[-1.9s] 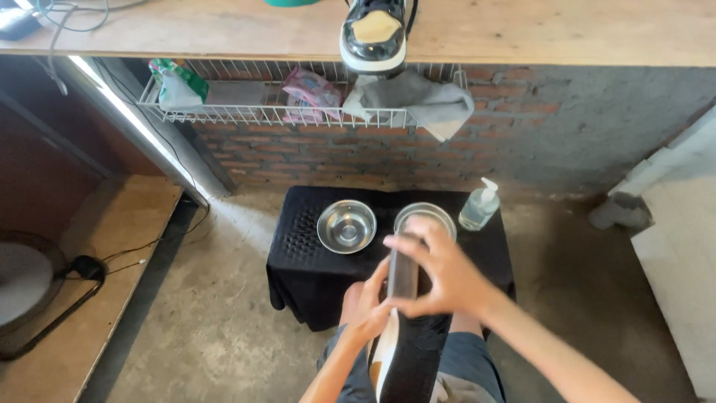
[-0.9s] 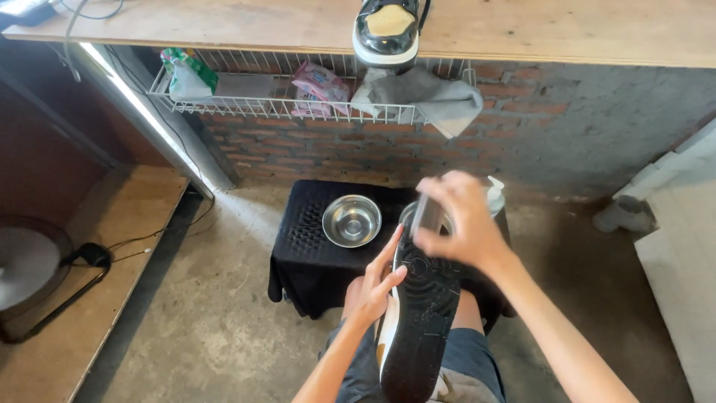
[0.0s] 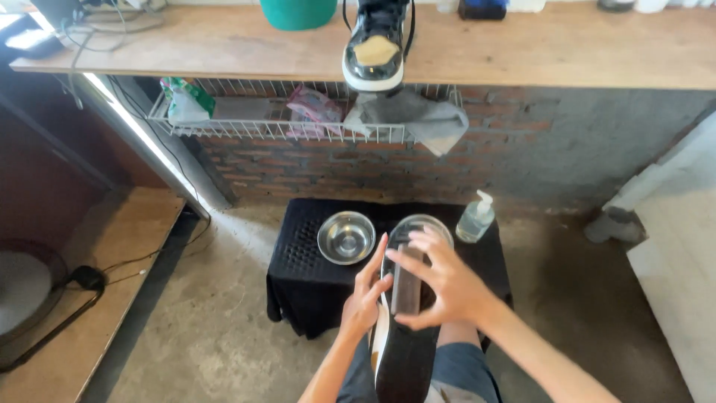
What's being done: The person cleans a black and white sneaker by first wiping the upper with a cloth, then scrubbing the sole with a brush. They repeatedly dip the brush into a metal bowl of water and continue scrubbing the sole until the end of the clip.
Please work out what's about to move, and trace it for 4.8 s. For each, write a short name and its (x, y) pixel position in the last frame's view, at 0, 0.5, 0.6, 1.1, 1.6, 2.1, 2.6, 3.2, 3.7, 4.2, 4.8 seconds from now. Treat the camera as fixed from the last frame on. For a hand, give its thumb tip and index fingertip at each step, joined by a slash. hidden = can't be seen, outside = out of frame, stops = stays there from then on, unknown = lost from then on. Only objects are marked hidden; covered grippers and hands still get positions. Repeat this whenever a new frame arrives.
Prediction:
black and white sneaker: (406, 330) (412, 320) (410, 319) (403, 315) (408, 315) (400, 304) (401, 299) (394, 291) (404, 289) stops
dark rectangular scrub brush: (407, 282) (440, 231) (425, 257) (430, 316) (450, 246) (415, 345) (436, 276) (422, 331) (431, 307) (439, 282) (430, 286)
left hand: (391, 276)/(385, 237) (398, 281)/(391, 241) (394, 276)/(388, 237) (395, 277)/(387, 235) (392, 274)/(384, 233) (386, 267)/(377, 230) (381, 260)/(371, 224) (372, 252)/(360, 217) (388, 252)/(374, 215) (385, 250)/(370, 215) (392, 255)/(380, 221)
right hand: (398, 315)/(389, 255) (426, 248)/(441, 201) (407, 281)/(437, 218) (421, 348)/(402, 282) (427, 270)/(456, 215) (411, 388)/(393, 320) (422, 301)/(425, 241) (407, 365)/(414, 294) (424, 341)/(420, 275) (417, 307)/(442, 248) (420, 314)/(421, 253)

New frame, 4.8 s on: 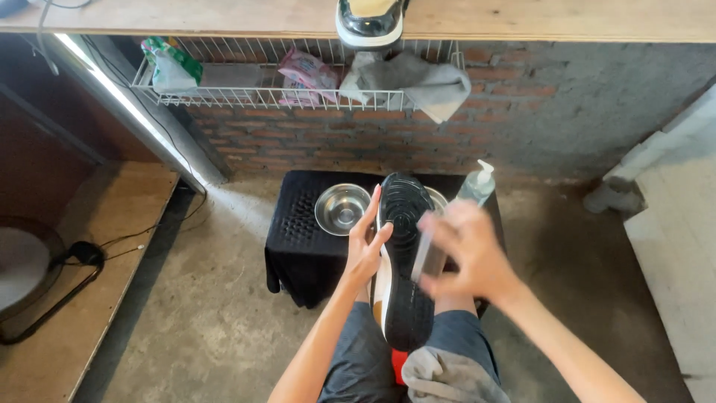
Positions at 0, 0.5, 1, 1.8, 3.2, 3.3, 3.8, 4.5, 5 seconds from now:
black and white sneaker: (404, 262) (404, 259) (401, 250) (402, 253) (397, 247) (392, 245) (393, 248) (399, 242) (395, 241)
dark rectangular scrub brush: (430, 254) (419, 250) (403, 331) (426, 264) (410, 311) (410, 339) (432, 288) (423, 313) (432, 305)
left hand: (391, 223)/(378, 189) (390, 219)/(377, 184) (380, 215)/(365, 183) (383, 214)/(367, 179) (376, 207)/(359, 177) (370, 208)/(352, 177) (371, 209)/(352, 178) (377, 205)/(358, 176) (371, 202)/(351, 172)
right hand: (419, 282)/(421, 221) (400, 278)/(417, 210) (412, 368)/(379, 304) (409, 297)/(426, 229) (403, 339)/(400, 281) (418, 381)/(393, 319) (420, 310)/(433, 257) (413, 339)/(417, 280) (423, 336)/(418, 276)

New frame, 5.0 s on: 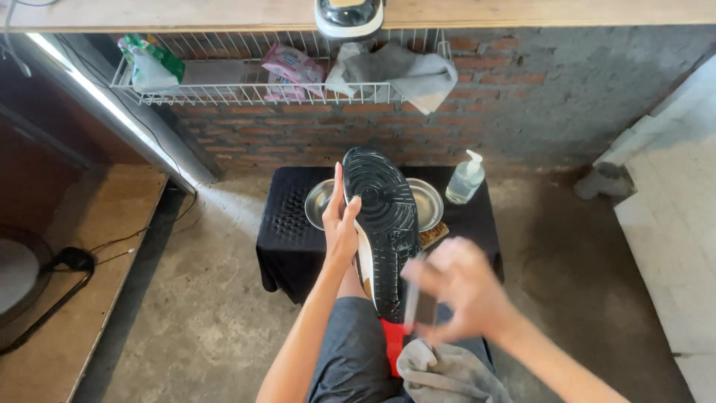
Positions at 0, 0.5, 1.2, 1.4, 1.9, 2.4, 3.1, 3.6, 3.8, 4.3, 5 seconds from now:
black and white sneaker: (384, 235) (385, 231) (387, 232) (392, 245) (390, 234) (392, 236) (396, 248) (402, 260) (398, 270) (405, 275) (403, 280)
dark rectangular scrub brush: (421, 298) (407, 337) (409, 349) (435, 259) (402, 336) (403, 296) (398, 268) (407, 220) (401, 247) (409, 215) (389, 273)
left hand: (358, 196)/(337, 166) (356, 195)/(335, 167) (359, 193)/(341, 163) (367, 202)/(351, 166) (367, 197)/(351, 165) (373, 197)/(357, 164) (378, 210)/(364, 170) (382, 216)/(368, 179) (383, 224)/(372, 187) (387, 223)/(381, 190) (384, 220)/(390, 197)
right hand: (412, 329)/(406, 269) (399, 371)/(395, 301) (430, 391)/(386, 333) (422, 308)/(425, 230) (408, 381)/(381, 312) (407, 336)/(379, 269) (396, 301)/(379, 242) (394, 249)/(399, 183) (392, 271)/(383, 211) (392, 244)/(399, 176) (389, 306)/(370, 247)

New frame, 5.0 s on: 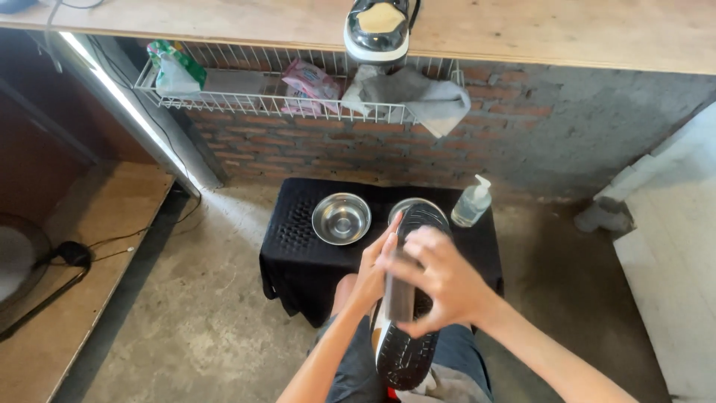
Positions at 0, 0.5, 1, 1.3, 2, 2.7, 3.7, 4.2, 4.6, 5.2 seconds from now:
black and white sneaker: (411, 298) (418, 308) (412, 307) (410, 312) (408, 309) (403, 299) (402, 279) (393, 253) (392, 260) (397, 259)
dark rectangular scrub brush: (399, 290) (428, 212) (403, 234) (415, 228) (431, 207) (432, 208) (399, 206) (400, 254) (429, 233) (409, 309)
left hand: (395, 237)/(401, 215) (395, 239)/(408, 224) (385, 240)/(402, 236) (402, 275)/(398, 230) (405, 266)/(395, 230) (391, 247)/(378, 211) (391, 236)/(383, 200) (376, 211)/(364, 179) (373, 223)/(360, 192) (378, 220)/(367, 189)
right hand: (397, 324)/(383, 263) (414, 238)/(431, 182) (392, 265)/(390, 202) (401, 257)/(410, 199) (408, 217)/(429, 191) (412, 227)/(435, 187) (389, 233)/(399, 173) (393, 286)/(384, 228) (409, 263)/(425, 198) (412, 352)/(393, 285)

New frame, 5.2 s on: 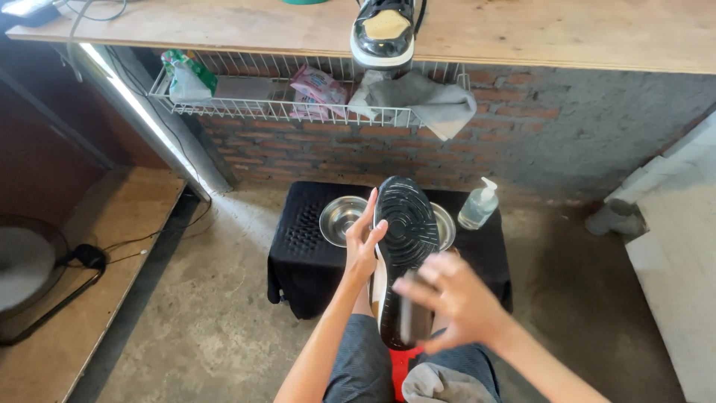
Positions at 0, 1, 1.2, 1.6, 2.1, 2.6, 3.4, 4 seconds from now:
black and white sneaker: (404, 261) (415, 299) (417, 308) (420, 317) (422, 316) (426, 293) (429, 300) (426, 309)
dark rectangular scrub brush: (416, 310) (447, 269) (436, 283) (433, 266) (427, 241) (451, 223) (459, 225) (447, 214)
left hand: (385, 222)/(375, 191) (412, 249)/(403, 218) (410, 260)/(405, 226) (417, 269)/(412, 233) (416, 276)/(410, 234) (407, 257)/(389, 224) (423, 267)/(409, 230) (417, 268)/(407, 233)
right hand: (419, 352)/(400, 286) (435, 301)/(432, 238) (421, 316)/(417, 253) (421, 297)/(415, 233) (405, 269)/(429, 209) (423, 231)/(463, 208) (432, 227)/(471, 214) (422, 236)/(448, 187)

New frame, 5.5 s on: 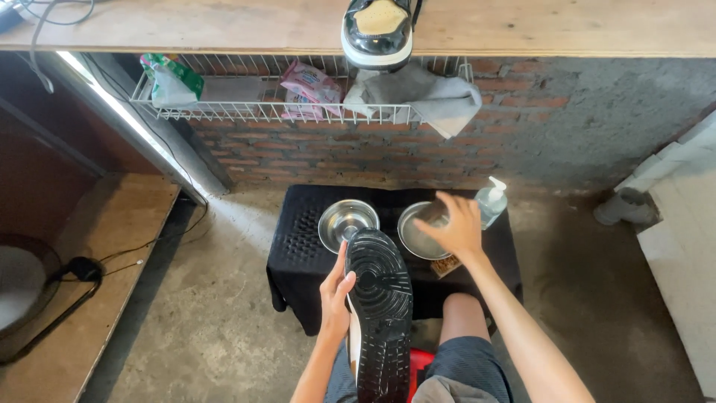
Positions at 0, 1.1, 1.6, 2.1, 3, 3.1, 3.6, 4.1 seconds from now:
black and white sneaker: (380, 316) (389, 300) (390, 300) (400, 307) (412, 323) (414, 326) (421, 324) (422, 330)
dark rectangular scrub brush: (436, 214) (434, 215) (443, 233) (436, 287) (410, 320) (424, 301) (449, 273) (427, 314)
left hand: (352, 273)/(344, 241) (360, 257)/(350, 224) (365, 256)/(355, 223) (380, 258)/(373, 226) (392, 272)/(385, 236) (396, 275)/(388, 239) (398, 278)/(387, 243) (404, 281)/(394, 245)
right hand: (415, 221)/(435, 193) (416, 217)/(442, 191) (427, 235)/(449, 221) (424, 324)/(432, 256) (397, 349)/(405, 291) (409, 328)/(418, 272) (427, 290)/(456, 245) (411, 343)/(424, 280)

